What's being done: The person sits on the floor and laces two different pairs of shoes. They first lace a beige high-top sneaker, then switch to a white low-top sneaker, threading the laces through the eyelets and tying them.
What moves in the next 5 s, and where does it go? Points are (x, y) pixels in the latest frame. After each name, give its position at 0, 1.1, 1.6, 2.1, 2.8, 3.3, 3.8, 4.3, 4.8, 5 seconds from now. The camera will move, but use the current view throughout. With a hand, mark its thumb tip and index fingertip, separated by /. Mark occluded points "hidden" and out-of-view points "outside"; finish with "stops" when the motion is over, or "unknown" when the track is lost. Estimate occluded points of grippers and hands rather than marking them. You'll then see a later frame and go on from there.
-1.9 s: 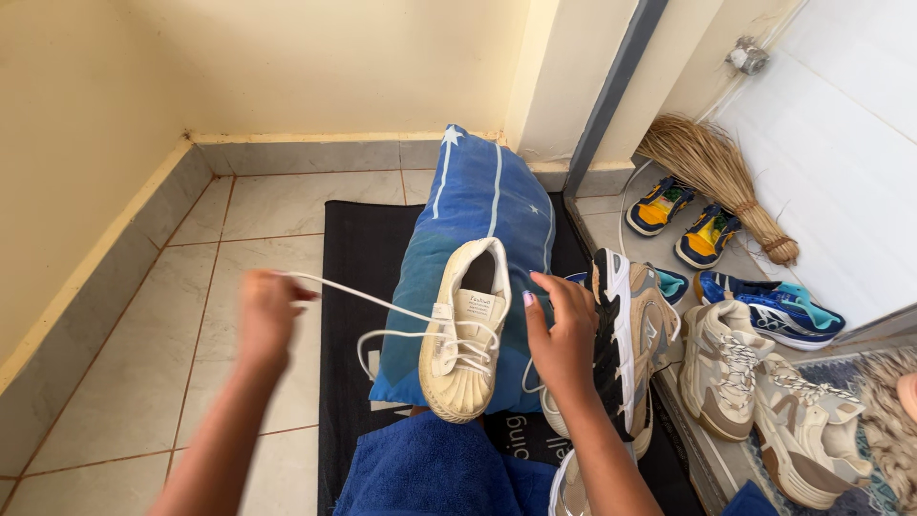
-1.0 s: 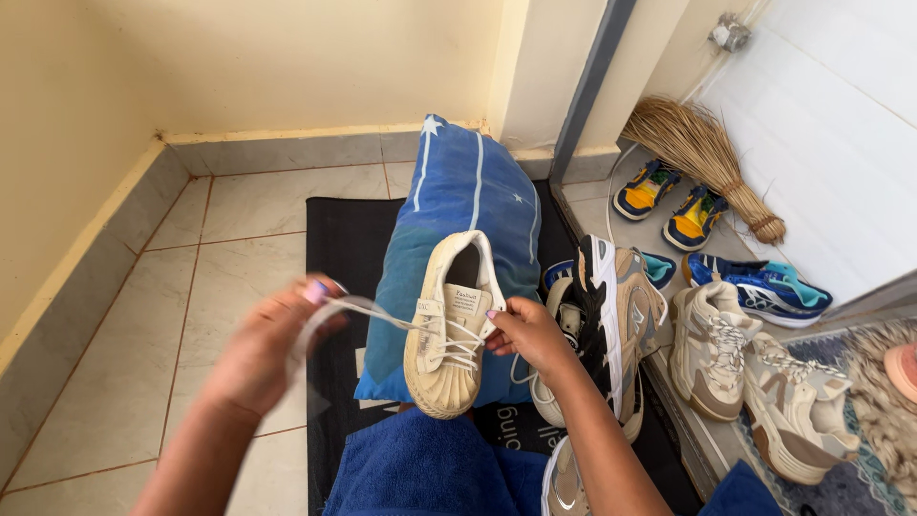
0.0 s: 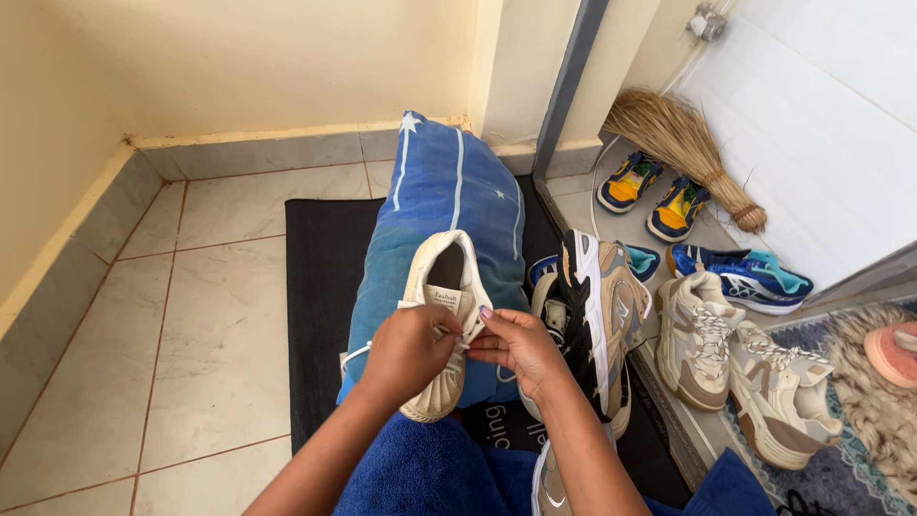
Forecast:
cream low-top sneaker: (440, 324) (441, 321) (427, 332) (427, 333) (418, 324) (418, 323) (427, 327) (422, 332) stops
white shoelace: (453, 351) (465, 341) (484, 329) (442, 346) (411, 330) (405, 315) (422, 332) (388, 313) (330, 370) (323, 365)
left hand: (449, 333)/(457, 323) (461, 331)/(456, 324) (400, 335)/(381, 313) (430, 316)/(406, 302) (408, 317)/(406, 302) (406, 320)/(404, 305) (409, 319)/(405, 307) (283, 313)/(289, 316) (288, 346)/(305, 360) (293, 343)/(306, 357)
right hand: (484, 310)/(472, 324) (477, 321)/(468, 329) (653, 252)/(639, 270) (458, 285)/(453, 262) (420, 309)/(415, 305) (415, 311)/(415, 304) (432, 320)/(426, 307) (440, 317)/(437, 286) (337, 373)/(331, 363) (361, 366)/(348, 346)

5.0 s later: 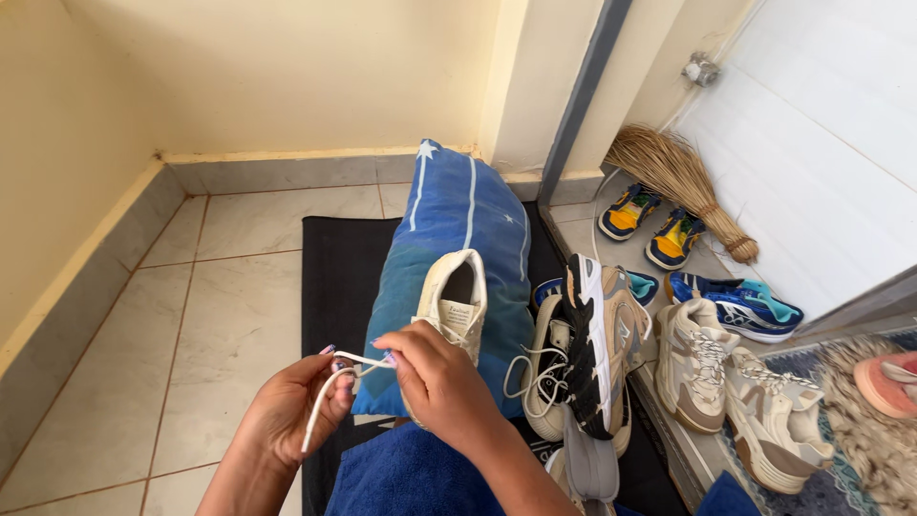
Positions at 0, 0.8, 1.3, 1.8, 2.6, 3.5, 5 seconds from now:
white shoelace: (358, 364) (431, 337) (464, 303) (458, 318) (469, 327) (480, 338) (449, 341)
left hand: (328, 344)/(340, 357) (290, 343)/(291, 347) (488, 296)/(496, 261) (430, 221)/(442, 209) (475, 284)/(487, 283) (482, 334)/(484, 332) (432, 309)/(439, 312)
right hand: (397, 364)/(386, 346) (387, 402)/(379, 388) (482, 260)/(486, 253) (485, 315)/(494, 319) (487, 287)/(478, 282) (511, 322)/(493, 333) (448, 307)/(447, 303)

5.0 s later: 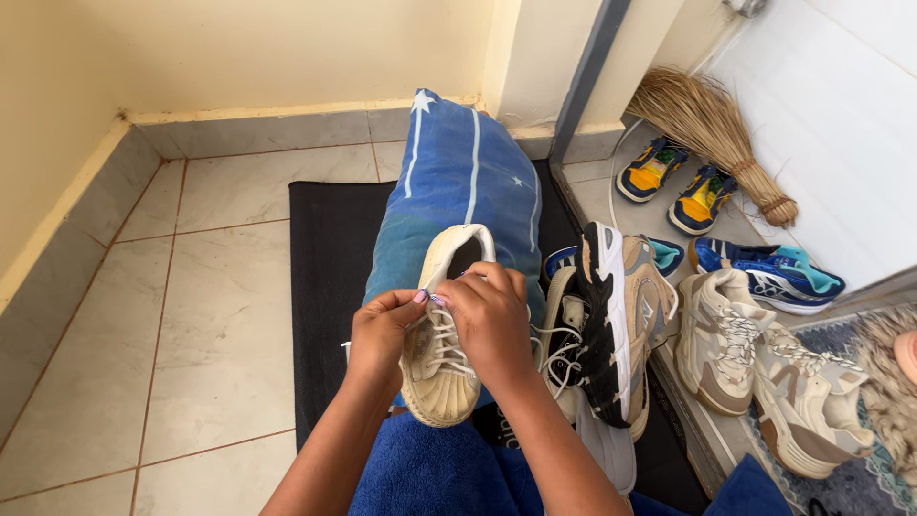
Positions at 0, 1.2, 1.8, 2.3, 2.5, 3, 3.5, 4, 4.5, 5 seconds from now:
white shoelace: (444, 333) (460, 334) (430, 309) (437, 324) (447, 322) (441, 330) (483, 327) (478, 359) (482, 345) (499, 313)
left hand: (425, 293)/(433, 296) (441, 295)/(439, 294) (393, 313)/(366, 297) (276, 314)/(305, 294) (399, 329)/(380, 301) (376, 279)/(376, 320) (486, 305)/(499, 294) (486, 330)/(489, 320) (478, 324)/(491, 312) (479, 300)/(483, 303)
right hand: (442, 295)/(441, 290) (451, 296)/(456, 292) (475, 281)/(495, 306) (492, 303)/(498, 293) (490, 305)/(478, 302) (492, 307)/(498, 294) (513, 301)/(507, 307) (510, 303)/(503, 308) (508, 306)/(502, 317) (580, 281)/(590, 276)

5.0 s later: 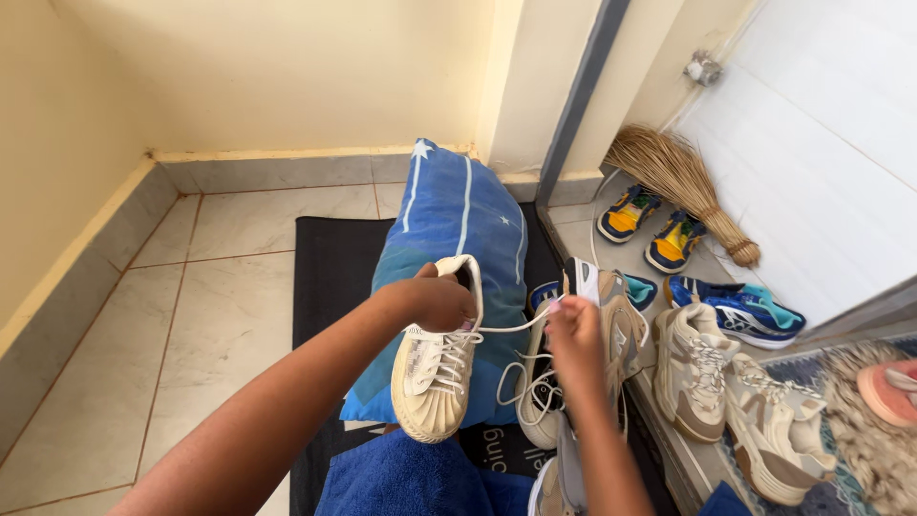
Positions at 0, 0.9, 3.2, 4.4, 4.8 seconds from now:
cream low-top sneaker: (437, 351) (458, 278) (433, 291) (625, 285) (637, 302)
cream low-top sneaker: hidden hidden (821, 233) (445, 287) (452, 305)
white shoelace: (480, 333) (487, 290) (442, 289) (636, 284) (657, 299)
left hand: (462, 322)/(466, 326) (480, 240)/(473, 251) (604, 331)/(550, 239) (436, 313)/(415, 285) (437, 322)/(428, 298)
right hand: (551, 304)/(562, 301) (445, 350)/(511, 285) (801, 269)/(813, 272) (585, 345)/(663, 308) (603, 355)/(668, 328)

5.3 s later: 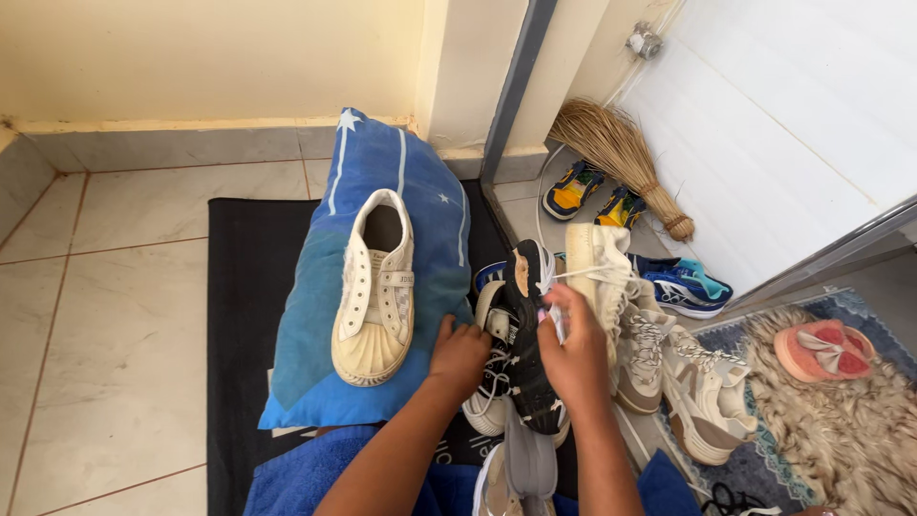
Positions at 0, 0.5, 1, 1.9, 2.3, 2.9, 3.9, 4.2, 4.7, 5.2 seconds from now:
cream low-top sneaker: (374, 288) (374, 288) (374, 288) (376, 275) (375, 273) (316, 321) (389, 268) (382, 271) (374, 278) (372, 270)
white shoelace: (493, 376) (462, 222) (468, 415) (520, 353) (520, 355) (376, 329) (461, 370) (483, 370) (483, 379) (479, 379)
left hand: (476, 355)/(486, 339) (318, 140)/(330, 150) (425, 296)/(405, 284) (389, 317)/(398, 296) (388, 318)/(394, 310) (343, 259)/(321, 215) (353, 307)/(360, 298) (346, 310)/(351, 302) (337, 317)/(343, 307) (343, 311)/(339, 319)
right hand: (537, 317)/(558, 285) (542, 277)/(530, 271) (411, 324)/(438, 220) (412, 317)/(412, 311) (410, 319)/(408, 312) (408, 253)/(394, 238) (364, 310)/(365, 304) (367, 314)/(366, 306) (352, 321)/(352, 316) (358, 321)/(354, 310)

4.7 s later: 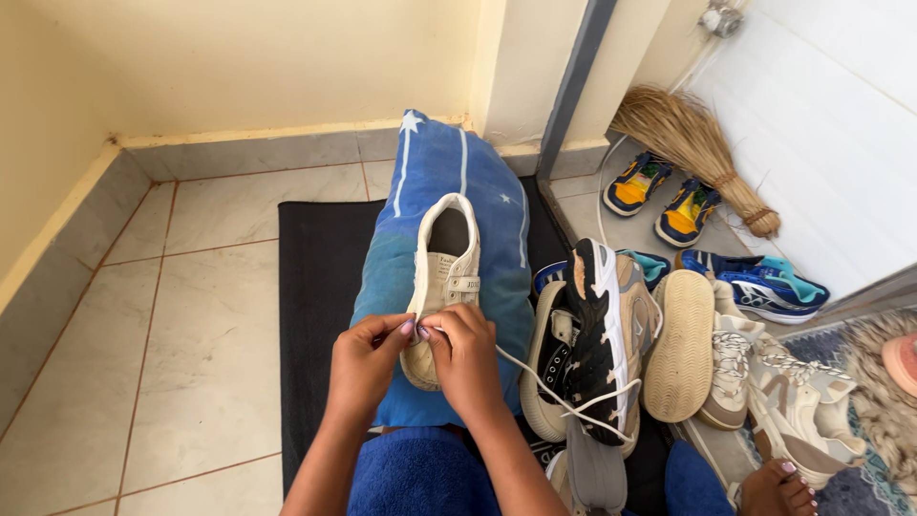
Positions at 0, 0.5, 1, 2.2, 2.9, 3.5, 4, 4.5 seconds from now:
cream low-top sneaker: (444, 290) (443, 282) (429, 301) stops
white shoelace: (556, 396) (551, 395) (428, 340) (354, 342) (409, 329) (471, 334) (524, 325) (479, 347)
left hand: (409, 327)/(414, 317) (415, 321)/(411, 329) (270, 245)/(290, 255) (364, 249)/(367, 231) (304, 237)/(307, 225) (358, 320)/(364, 331) (162, 250)/(101, 208) (422, 242)/(446, 234)
right hand: (424, 331)/(424, 327) (429, 332)/(425, 321) (380, 333)/(373, 325) (388, 329)/(402, 244) (443, 348)/(498, 291) (624, 280)/(619, 266) (759, 261)/(749, 233) (492, 328)/(515, 338)

